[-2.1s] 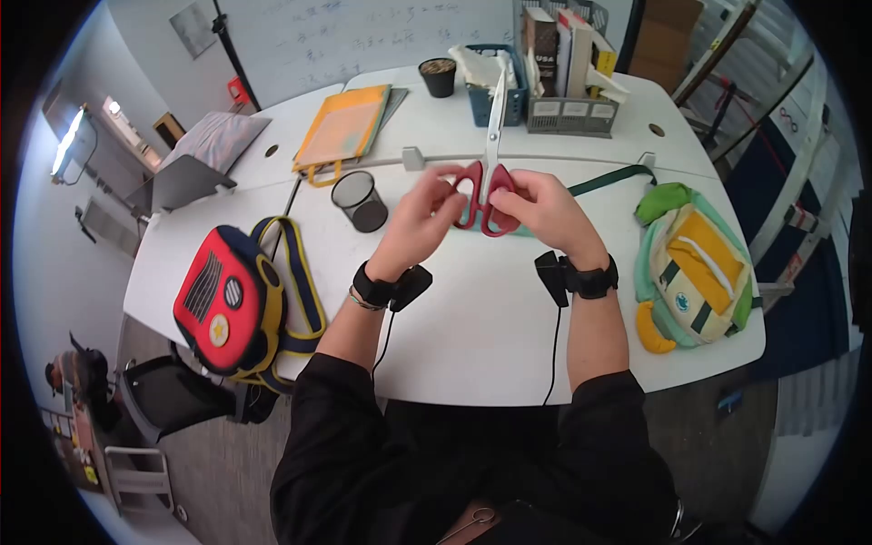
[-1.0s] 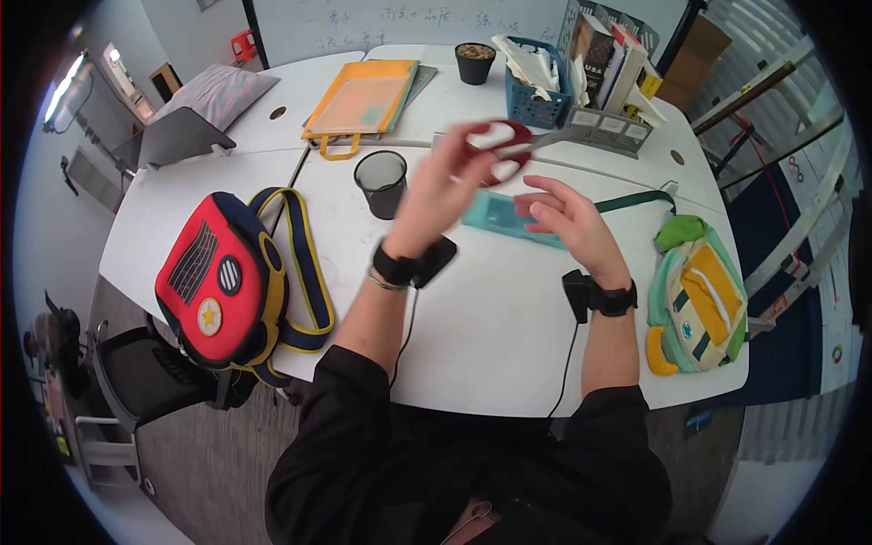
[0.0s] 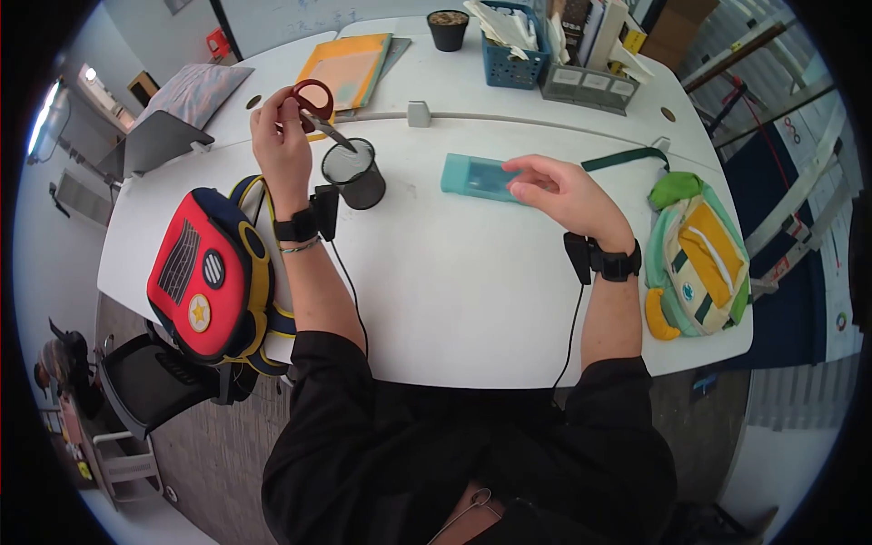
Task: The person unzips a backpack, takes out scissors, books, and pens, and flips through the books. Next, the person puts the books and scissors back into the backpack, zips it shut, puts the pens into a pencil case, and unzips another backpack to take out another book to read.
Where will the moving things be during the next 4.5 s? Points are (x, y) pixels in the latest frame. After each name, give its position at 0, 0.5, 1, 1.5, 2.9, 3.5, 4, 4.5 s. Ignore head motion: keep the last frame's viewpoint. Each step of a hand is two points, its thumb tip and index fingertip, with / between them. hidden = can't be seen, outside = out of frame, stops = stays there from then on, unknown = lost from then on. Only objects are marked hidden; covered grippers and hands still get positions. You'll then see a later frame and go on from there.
red-handled scissors: (322, 121) (341, 139) (372, 95) (400, 65) (472, 130) (438, 147) stops
left hand: (291, 100)/(295, 90) (335, 111)/(332, 97) (350, 68)/(345, 58) (398, 37)/(392, 30) (465, 129)/(477, 123) (465, 185)/(470, 167) (234, 324)/(229, 309) (175, 275)/(168, 256)
right hand: (519, 192)/(508, 173) (521, 190)/(513, 171) (526, 188)/(517, 168) (536, 190)/(524, 167) (541, 187)/(529, 165) (544, 187)/(531, 163) (495, 211)/(482, 187) (500, 219)/(487, 195)

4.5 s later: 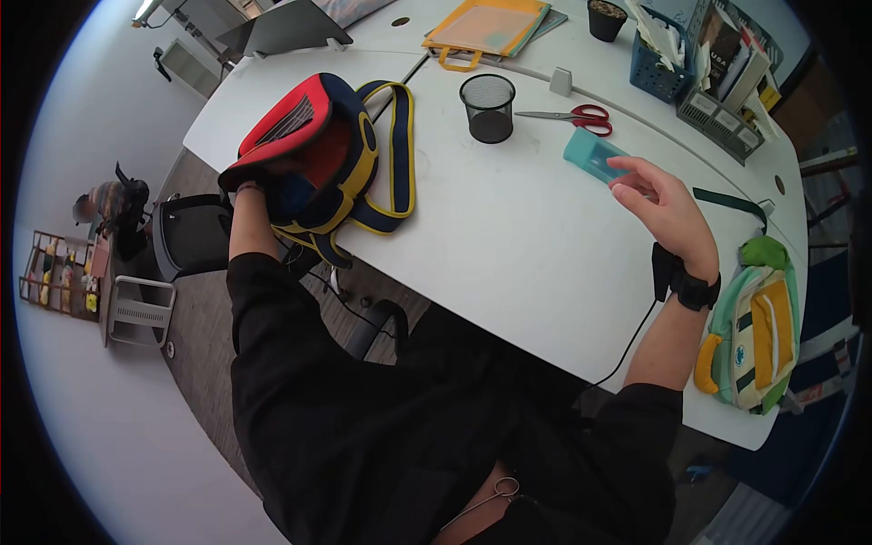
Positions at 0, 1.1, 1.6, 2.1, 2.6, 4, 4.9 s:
orange and blue book: hidden (513, 199) (541, 232) (473, 210) (500, 154) stops
left hand: (276, 140)/(275, 122) (438, 183)/(438, 142) (510, 285)/(526, 236) (461, 271)/(459, 227) (299, 173)/(289, 156) (383, 202)/(381, 182) (309, 156)/(310, 134)
right hand: (618, 190)/(612, 166) (617, 184)/(612, 163) (651, 176)/(645, 155) (652, 178)/(647, 158) (647, 178)/(641, 159) (648, 183)/(641, 161) (654, 182)/(648, 162)

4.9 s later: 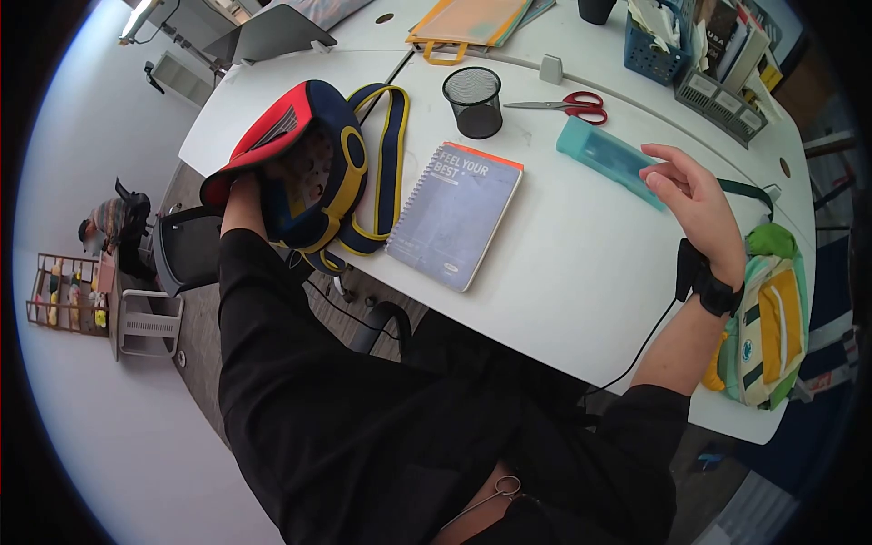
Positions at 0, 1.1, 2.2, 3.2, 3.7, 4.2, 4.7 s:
red car-shaped backpack: (290, 161) (271, 135) (278, 140) stops
blue cartoon book: (297, 184) (255, 139) (573, 269) stops
teal pencil case: (613, 161) (613, 161) (613, 161) (629, 173) (613, 183) (622, 171) (616, 168)
left hand: (296, 166)/(296, 144) (236, 156)/(227, 131) (520, 253)/(532, 215) (615, 181)/(628, 153) (611, 165)/(616, 150) (618, 160)/(629, 143) (607, 140)/(597, 130)
right hand: (653, 176)/(645, 154) (644, 183)/(637, 157) (642, 264)/(655, 242) (646, 203)/(662, 157) (636, 208)/(652, 158) (640, 204)/(662, 149) (660, 199)/(667, 199)

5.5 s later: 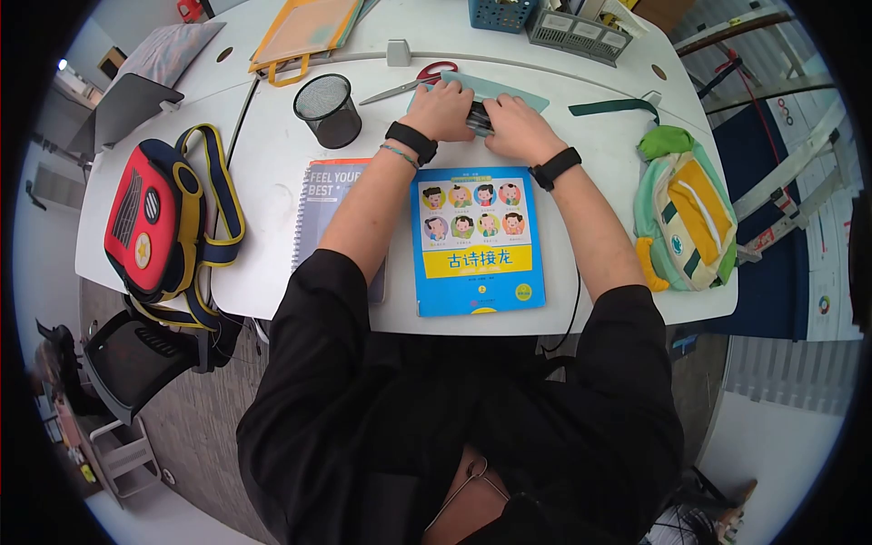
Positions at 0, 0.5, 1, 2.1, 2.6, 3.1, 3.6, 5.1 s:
bunch of black pens: (478, 119) (482, 127) (487, 127) (498, 148) (504, 175) (506, 193) (486, 207) (488, 207)
left hand: (466, 138)/(464, 102) (469, 130)/(470, 121) (468, 127)/(470, 121) (492, 137)/(491, 132) (485, 181)/(487, 164) (479, 200)/(481, 182) (455, 223)/(457, 201) (459, 224)/(458, 197)
right hand: (492, 138)/(491, 113) (468, 140)/(478, 119) (486, 135)/(482, 123) (500, 144)/(502, 127) (507, 186)/(506, 165) (518, 202)/(521, 184) (509, 221)/(495, 198) (493, 229)/(494, 201)

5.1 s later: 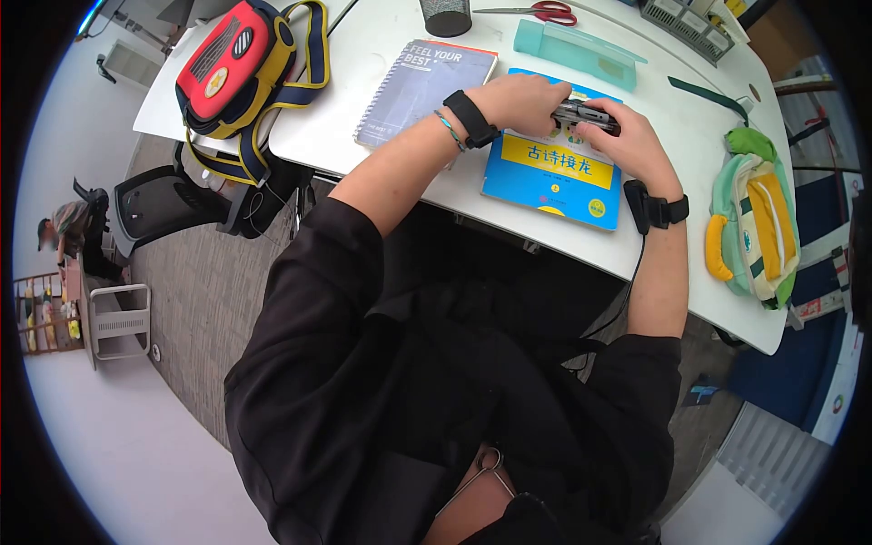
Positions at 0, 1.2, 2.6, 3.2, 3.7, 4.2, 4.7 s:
bunch of black pens: (580, 116) (541, 112) (538, 126) stops
clear pen with gray grip: hidden (557, 101) (604, 83) (557, 90) (666, 6) (737, 63) (699, 28)
left hand: (547, 126)/(551, 103) (519, 93)/(524, 84) (502, 113)/(520, 74) (505, 124)/(530, 82) (557, 41)/(569, 19) outside (584, 14)/outside
right hand: (582, 131)/(587, 113) (587, 123)/(580, 107) (648, 94)/(644, 92) (583, 105)/(579, 89) outside (789, 68)/(761, 76) (766, 32)/(714, 41)

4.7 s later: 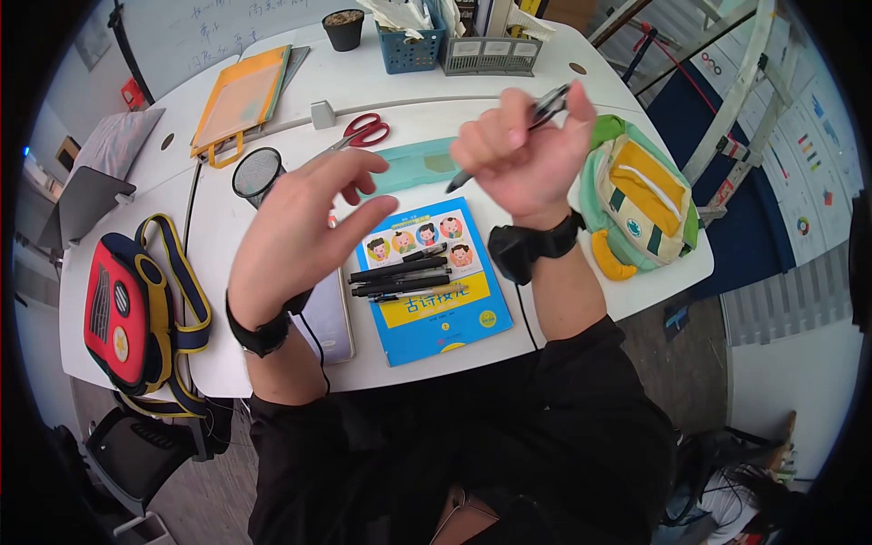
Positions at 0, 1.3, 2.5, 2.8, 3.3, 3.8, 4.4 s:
clear pen with gray grip: (508, 138) (425, 154) (373, 139) (548, 32) (420, 93) (425, 95) (334, 144)
left hand: (388, 205)/(378, 173) (376, 185)/(364, 176) (328, 152)/(327, 122) (199, 109)/(253, 78) (193, 121)/(260, 81) (193, 119)/(252, 80) (227, 109)/(261, 79)
right hand: (585, 79)/(529, 147) (450, 110)/(438, 103) (436, 163)/(437, 153) (508, 88)/(493, 83) (398, 151)/(398, 158) (412, 138)/(403, 142) (387, 190)/(397, 190)

